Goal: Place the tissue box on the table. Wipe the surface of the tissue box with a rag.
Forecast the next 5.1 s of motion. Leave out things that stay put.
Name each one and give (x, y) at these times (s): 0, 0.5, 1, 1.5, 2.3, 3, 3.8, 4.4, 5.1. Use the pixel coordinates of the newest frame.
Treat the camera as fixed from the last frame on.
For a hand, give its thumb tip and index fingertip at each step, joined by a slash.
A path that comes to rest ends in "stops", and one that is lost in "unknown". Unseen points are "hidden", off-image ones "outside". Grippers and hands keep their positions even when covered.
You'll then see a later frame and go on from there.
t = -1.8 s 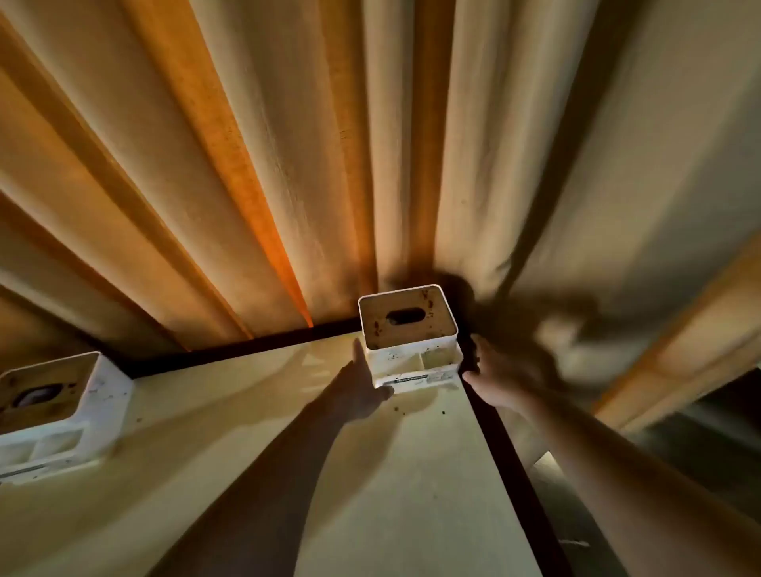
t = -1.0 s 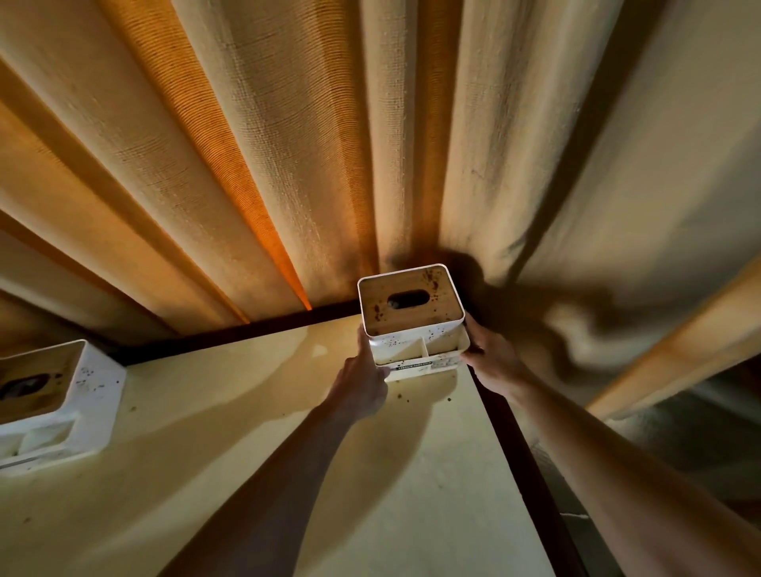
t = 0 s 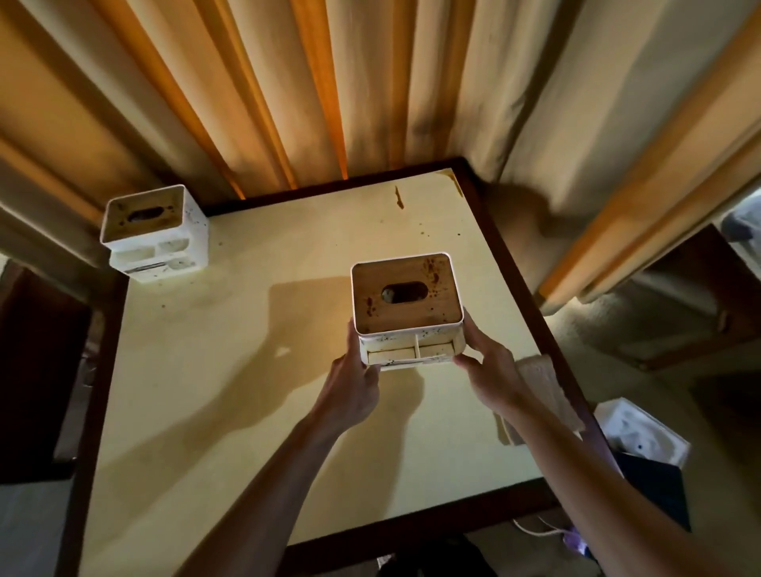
white tissue box with wooden lid: (407, 309) (408, 368) (404, 383) (407, 383) (415, 383) (416, 381) (421, 382) stops
brown rag: (541, 393) (541, 393) (541, 393) (541, 393) (519, 377) (478, 393) (456, 350) (479, 377) (469, 366)
left hand: (377, 365)/(358, 312) (386, 432)/(352, 374) (382, 448)/(345, 392) (405, 407)/(336, 337) (434, 416)/(407, 313) (436, 415)/(408, 313) (446, 412)/(411, 309) stops
right hand: (456, 355)/(460, 301) (460, 409)/(457, 356) (455, 420)/(455, 371) (501, 412)/(500, 372) (512, 395)/(518, 363) (479, 376)/(452, 371) (450, 331)/(426, 340) (478, 370)/(459, 353) (448, 341)/(439, 330)

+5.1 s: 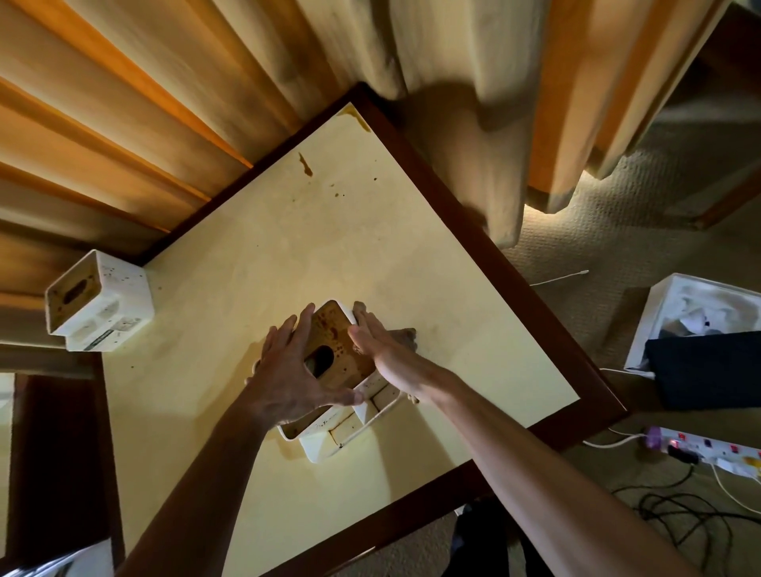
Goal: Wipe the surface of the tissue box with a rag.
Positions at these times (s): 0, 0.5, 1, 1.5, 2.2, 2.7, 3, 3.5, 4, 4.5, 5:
white tissue box with wooden lid: (333, 379) (334, 378) (334, 379) (332, 380) (332, 381) (325, 380) (311, 379) (306, 390) stops
brown rag: (385, 341) (377, 341) (406, 359) (337, 314) (396, 358) (401, 341) (392, 334) (385, 359) (371, 378) (348, 349) (383, 375)
left hand: (364, 401)/(309, 299) (363, 400)/(309, 300) (364, 401)/(309, 300) (364, 400)/(309, 302) (365, 400)/(309, 300) (353, 372)/(275, 317) (327, 346)/(232, 361) (357, 430)/(273, 318) (345, 450)/(292, 317) stops
right hand: (352, 324)/(359, 306) (359, 353)/(348, 315) (368, 337)/(367, 315) (339, 329)/(326, 298) (367, 330)/(350, 321) (406, 321)/(384, 315) (395, 313)/(376, 305) (390, 339)/(372, 320) (349, 366)/(358, 333) (343, 327)/(330, 301) (353, 377)/(369, 337)

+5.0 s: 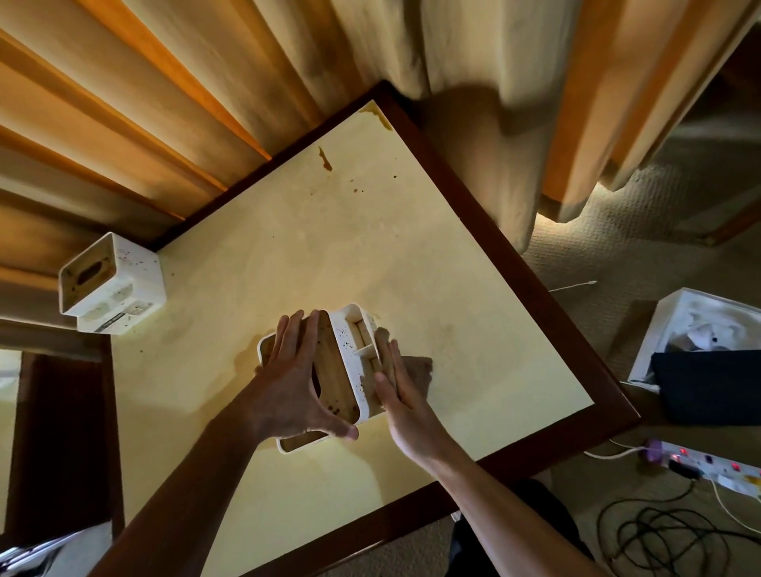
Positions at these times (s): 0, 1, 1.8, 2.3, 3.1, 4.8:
white tissue box with wooden lid: (325, 376) (322, 377) (323, 377) (321, 378) (314, 383) (311, 388)
brown rag: (401, 369) (369, 358) (371, 350) (368, 358) (345, 337) (357, 380)
left hand: (361, 436)/(312, 306) (361, 437)/(312, 308) (362, 437)/(313, 308) (362, 437)/(312, 311) (330, 459)/(294, 316) (328, 464)/(294, 317)
right hand: (370, 370)/(386, 331) (362, 351)/(365, 311) (353, 325)/(357, 295) (360, 351)/(367, 311) (328, 329)/(324, 331) (330, 352)/(325, 345)

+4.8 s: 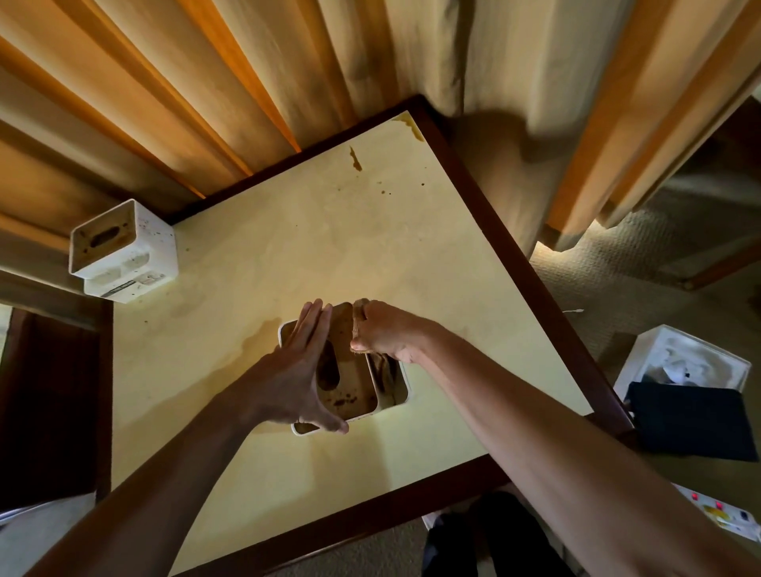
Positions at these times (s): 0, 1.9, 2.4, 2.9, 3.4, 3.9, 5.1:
white tissue box with wooden lid: (341, 368) (343, 366) (343, 367) (342, 367) (328, 362) (323, 366) (336, 365)
brown rag: (382, 366) (379, 361) (382, 362) (380, 362) (414, 362) (416, 349) (398, 381)
left hand: (352, 440)/(329, 300) (354, 436)/(327, 299) (354, 439)/(325, 300) (353, 435)/(326, 300) (362, 407)/(296, 297) (382, 370)/(281, 351) (373, 414)/(324, 313)
right hand: (357, 338)/(357, 329) (369, 374)/(357, 373) (369, 379)/(355, 377) (365, 374)/(357, 379) (417, 352)/(402, 350) (423, 337)/(409, 326) (386, 358)/(375, 330)

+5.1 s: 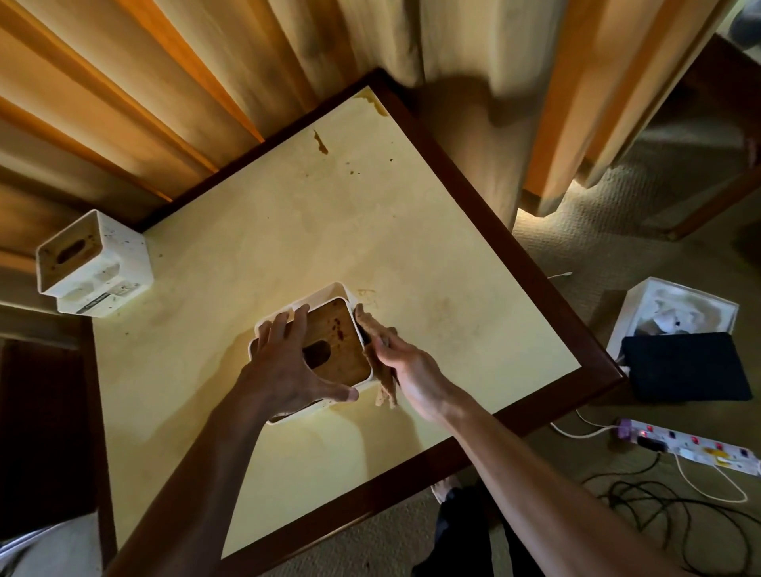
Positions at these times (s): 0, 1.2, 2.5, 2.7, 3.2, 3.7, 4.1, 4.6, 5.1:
white tissue box with wooden lid: (317, 351) (317, 349) (317, 349) (317, 349) (316, 352) (315, 350) (315, 353) (294, 360) (297, 358)
brown rag: (380, 359) (376, 349) (388, 344) (373, 321) (347, 302) (387, 342) (367, 328) (388, 316) (384, 323)
left hand: (359, 395)/(301, 301) (362, 396)/(304, 299) (359, 398)/(306, 299) (361, 398)/(305, 300) (360, 397)/(305, 299) (361, 396)/(306, 298) (335, 410)/(299, 301) (338, 361)/(255, 315) (340, 327)/(248, 336)
right hand: (365, 337)/(352, 311) (369, 317)/(357, 325) (361, 316)/(353, 312) (346, 300)/(345, 293) (347, 315)/(329, 296) (363, 324)/(361, 305) (372, 316)/(354, 302) (390, 284)/(375, 276) (386, 300)/(366, 286)

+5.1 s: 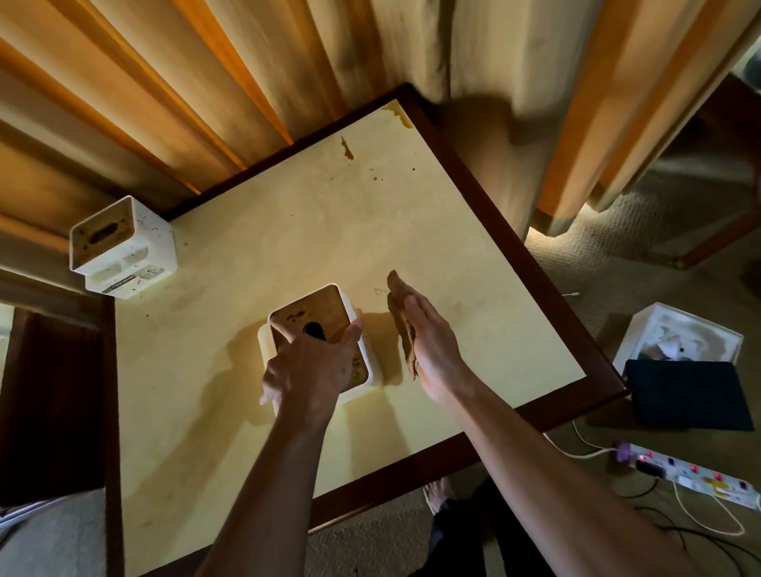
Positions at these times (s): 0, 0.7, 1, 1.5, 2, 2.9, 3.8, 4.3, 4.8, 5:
brown rag: (402, 319) (375, 335) (376, 340) (349, 297) (371, 338) (354, 317) (356, 298) (368, 339) (369, 332) (365, 337)
left hand: (358, 320)/(270, 322) (353, 405)/(310, 286) (345, 405)/(312, 284) (347, 404)/(312, 282) (349, 403)/(312, 283) (351, 402)/(312, 282) (351, 401)/(313, 284) (351, 401)/(312, 285) (350, 403)/(313, 285) (333, 408)/(297, 288)
right hand: (405, 297)/(387, 282) (379, 321)/(361, 305) (353, 307)/(356, 320) (343, 284)/(336, 268) (360, 333)/(362, 307) (347, 330)/(345, 304) (339, 281)/(329, 268) (356, 339)/(356, 308) (361, 323)/(352, 308) (373, 329)/(359, 318)

